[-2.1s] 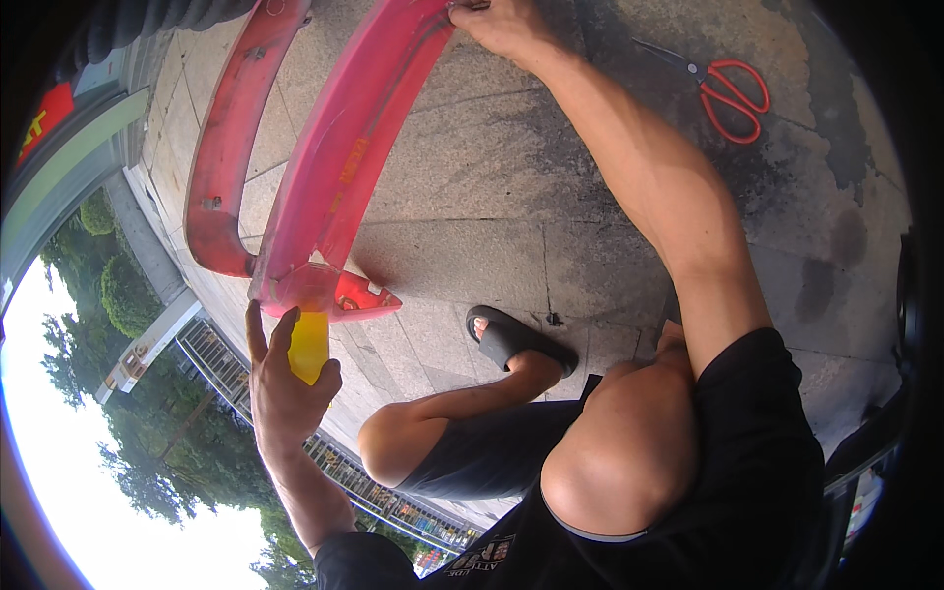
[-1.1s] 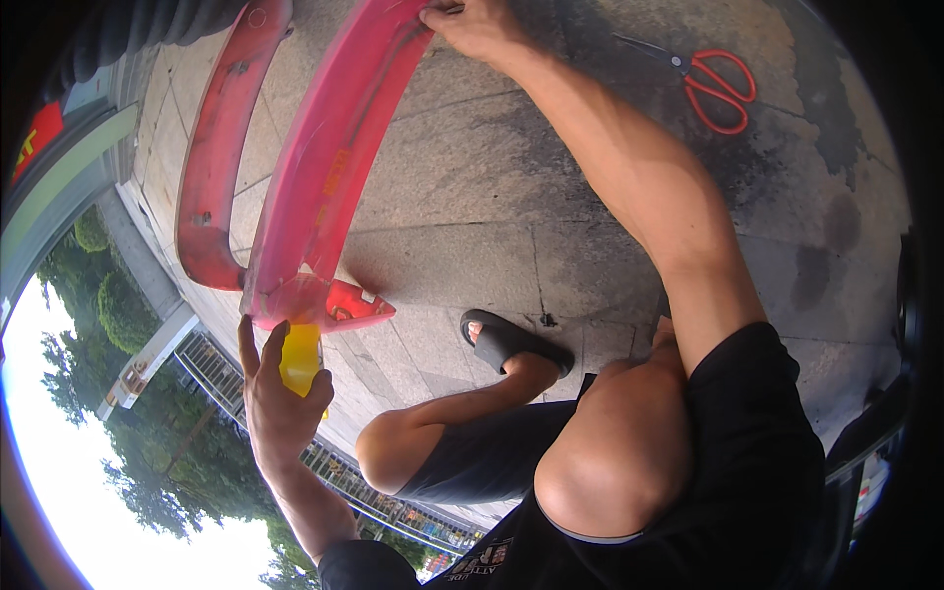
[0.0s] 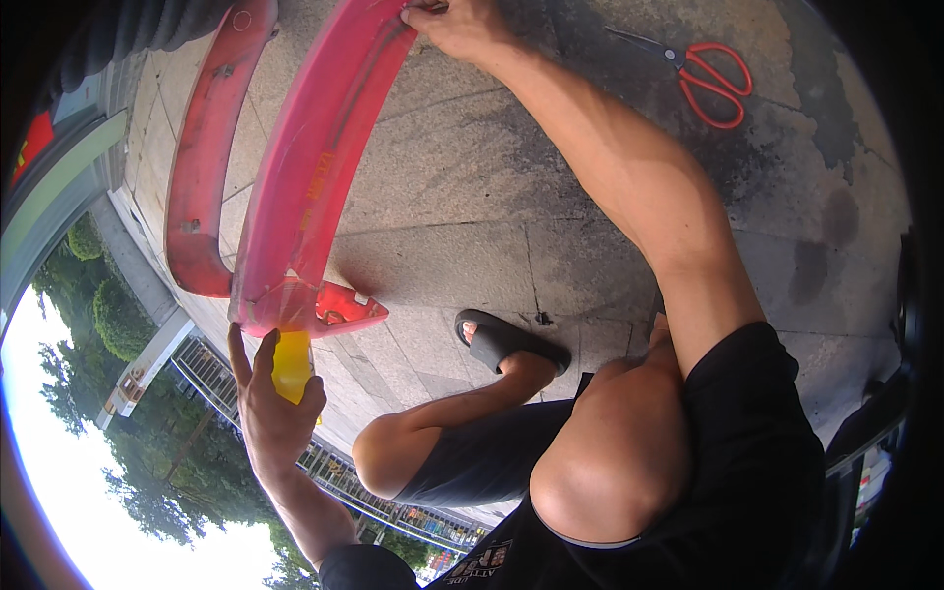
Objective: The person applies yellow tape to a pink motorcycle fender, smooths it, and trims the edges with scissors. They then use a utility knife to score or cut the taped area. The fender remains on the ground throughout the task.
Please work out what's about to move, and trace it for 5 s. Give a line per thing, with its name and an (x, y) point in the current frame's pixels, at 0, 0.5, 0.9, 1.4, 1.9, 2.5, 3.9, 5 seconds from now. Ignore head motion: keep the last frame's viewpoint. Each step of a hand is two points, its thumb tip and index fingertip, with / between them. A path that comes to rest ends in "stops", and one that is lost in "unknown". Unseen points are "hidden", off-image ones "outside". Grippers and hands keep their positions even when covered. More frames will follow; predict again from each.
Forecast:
right hand: (404, 13)/(413, 13) (400, 13)/(415, 10) (397, 14)/(413, 13) (397, 12)/(411, 13) (397, 13)/(406, 17) (398, 13)/(412, 14) (410, 10)/(416, 9) (517, 111)/(516, 117)

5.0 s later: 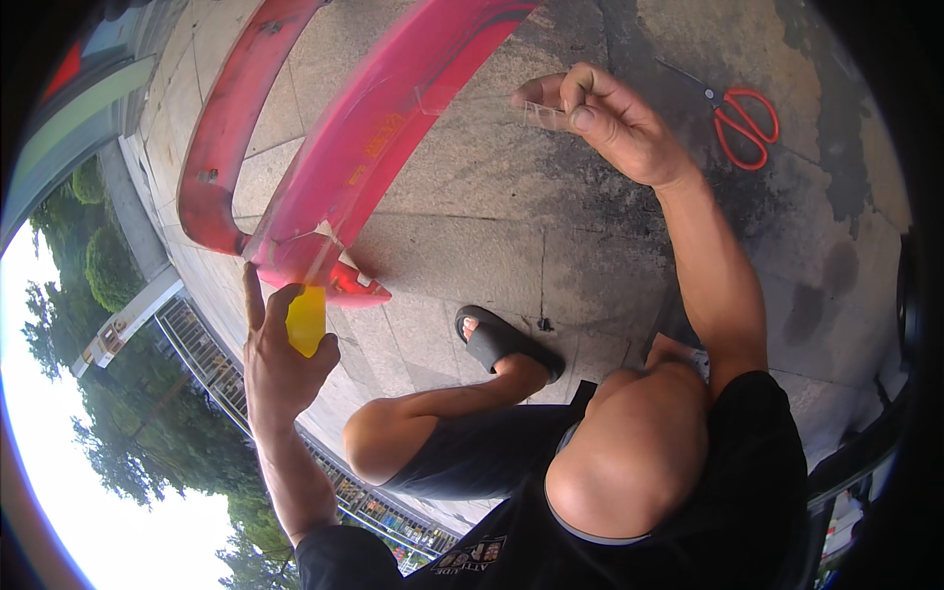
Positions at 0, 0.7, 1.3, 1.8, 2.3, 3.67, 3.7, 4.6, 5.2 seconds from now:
yellow tape roll: (305, 320) (313, 322) (325, 322) (338, 313) (350, 297) (298, 319) (298, 324) (233, 293) (187, 244)
left hand: (321, 343)/(295, 285) (329, 336)/(301, 286) (343, 341)/(313, 293) (355, 329)/(322, 283) (362, 312)/(333, 264) (306, 338)/(289, 288) (305, 343)/(288, 293) (229, 297)/(235, 245) (175, 229)/(187, 201)
right hand: (573, 117)/(570, 123) (535, 249)/(541, 234) (537, 295)/(543, 278) (551, 251)/(554, 241) (579, 185)/(579, 187) (749, 85)/(745, 85) (740, 83)/(737, 83) (499, 2)/(502, 3) outside

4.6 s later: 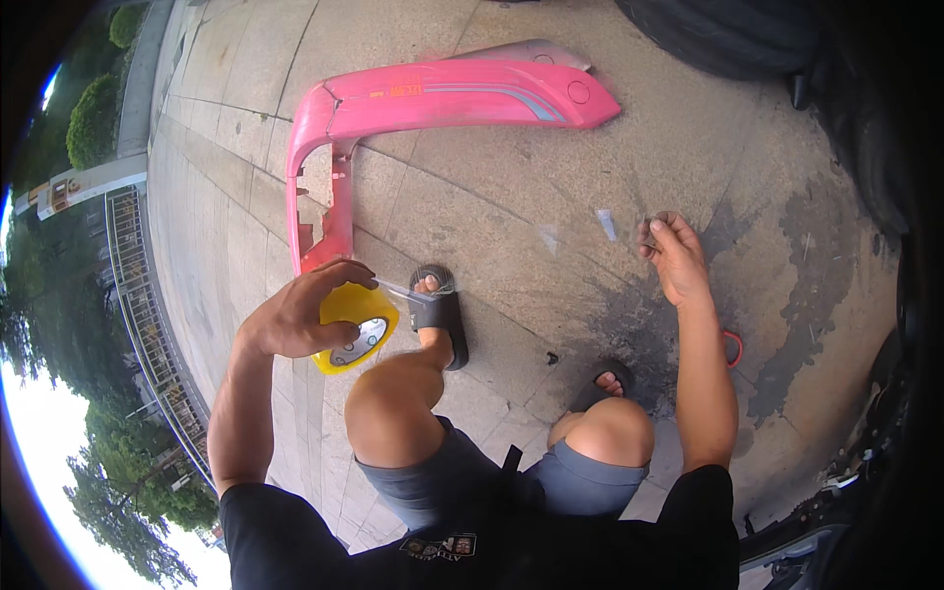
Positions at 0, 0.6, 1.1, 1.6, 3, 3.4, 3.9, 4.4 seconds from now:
yellow tape roll: (352, 327) (287, 229) (264, 128) (271, 120) (284, 109) stops
left hand: (350, 331)/(368, 280) (283, 206)/(303, 178) (290, 109)/(299, 111) (280, 120)/(310, 97) (297, 117)/(324, 105) (298, 115)/(326, 99) (288, 118)/(308, 116) (303, 109)/(320, 106)
right hand: (654, 220)/(654, 221) (601, 91)/(604, 97) (561, 115)/(564, 120) (549, 121)/(553, 125) (565, 121)/(568, 125) stops

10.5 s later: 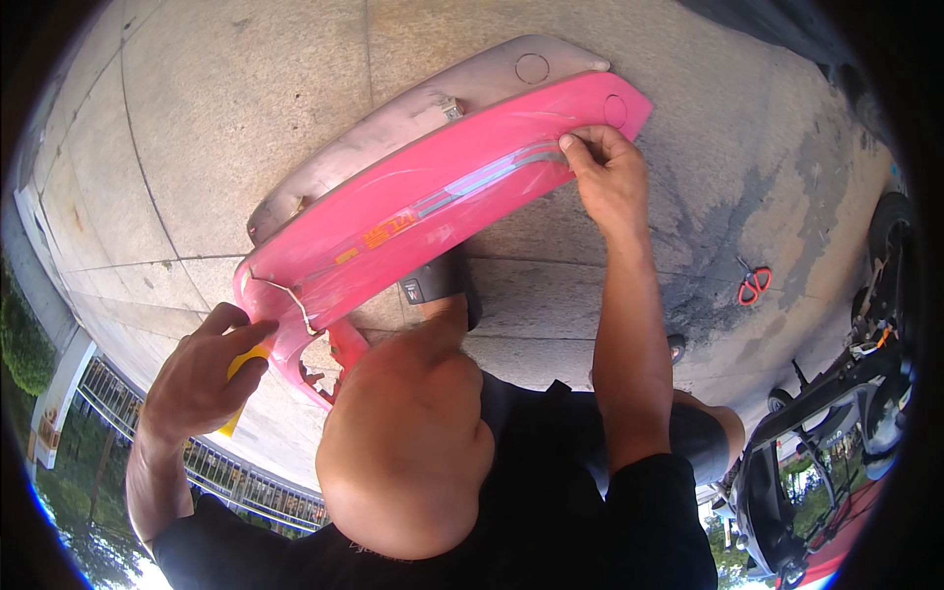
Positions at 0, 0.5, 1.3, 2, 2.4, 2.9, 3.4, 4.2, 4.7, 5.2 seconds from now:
yellow tape roll: (242, 383) (243, 392) (238, 432) (240, 465) (215, 441) (228, 410) (235, 395) (234, 393) (233, 391) (233, 405)
left hand: (258, 365)/(269, 329) (257, 371)/(268, 331) (250, 455)/(265, 398) (265, 539)/(283, 475) (226, 481)/(240, 415) (240, 399)/(247, 348) (247, 384)/(254, 333) unknown

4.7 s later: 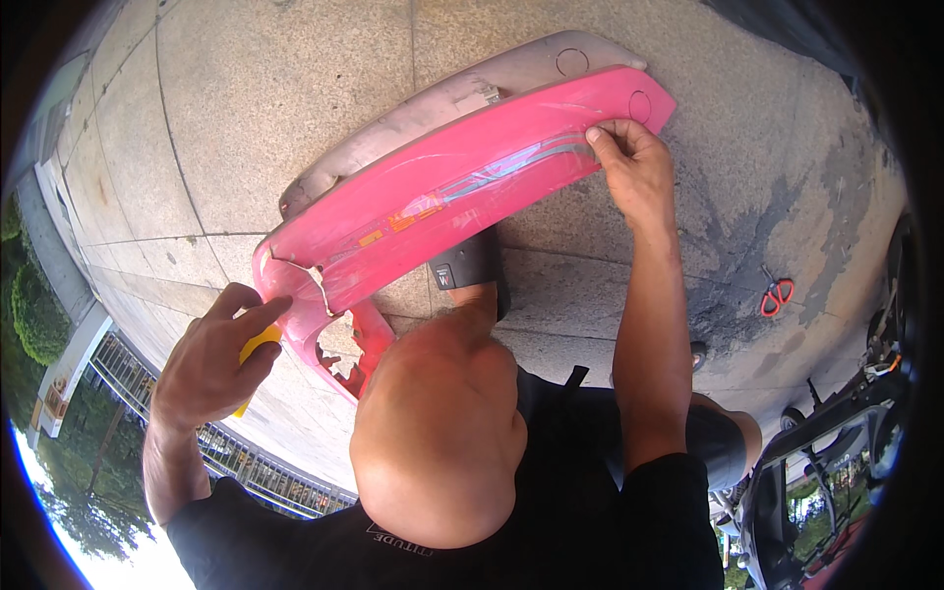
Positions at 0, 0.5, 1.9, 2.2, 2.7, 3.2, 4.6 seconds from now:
right hand: (590, 129)/(592, 131) (592, 128)/(594, 130) (594, 131)/(595, 130) (595, 132)/(596, 130) (589, 133)/(598, 132) (593, 138)/(618, 112) (441, 272)/(426, 200)

